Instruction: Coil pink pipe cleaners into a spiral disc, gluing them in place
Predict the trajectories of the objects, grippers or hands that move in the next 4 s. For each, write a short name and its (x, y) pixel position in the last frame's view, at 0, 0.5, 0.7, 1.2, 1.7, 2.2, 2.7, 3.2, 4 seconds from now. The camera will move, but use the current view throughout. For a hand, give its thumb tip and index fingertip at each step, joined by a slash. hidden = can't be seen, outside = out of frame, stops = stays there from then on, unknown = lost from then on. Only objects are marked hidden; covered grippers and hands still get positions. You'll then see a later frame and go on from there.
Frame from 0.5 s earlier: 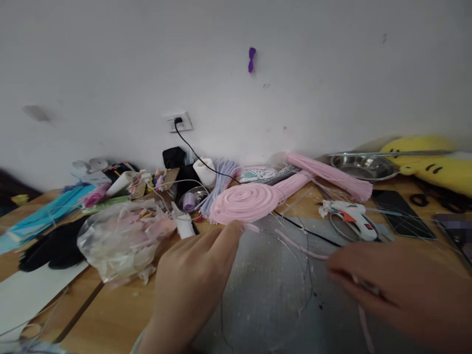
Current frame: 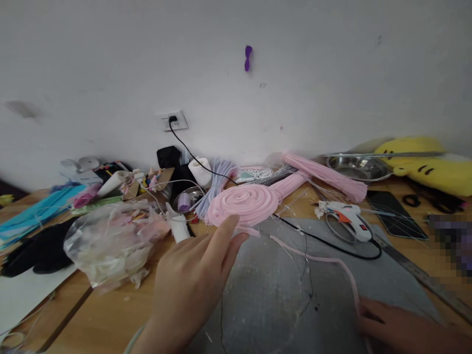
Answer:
pink pipe cleaner spiral disc: (243, 205) (242, 213) (243, 218) (244, 226) (244, 227) (242, 230) (242, 231) stops
single pink pipe cleaner: (336, 266) (337, 265) (310, 255) (296, 260) (294, 260) (296, 260) (295, 260) (310, 270) (324, 282)
left hand: (241, 236)/(235, 220) (241, 242)/(234, 246) (246, 249)/(237, 251) (241, 260)/(239, 264) (247, 260)/(245, 266) (248, 264)/(248, 269) (246, 268)/(248, 271) (244, 269)/(244, 277) (243, 272)/(244, 279)

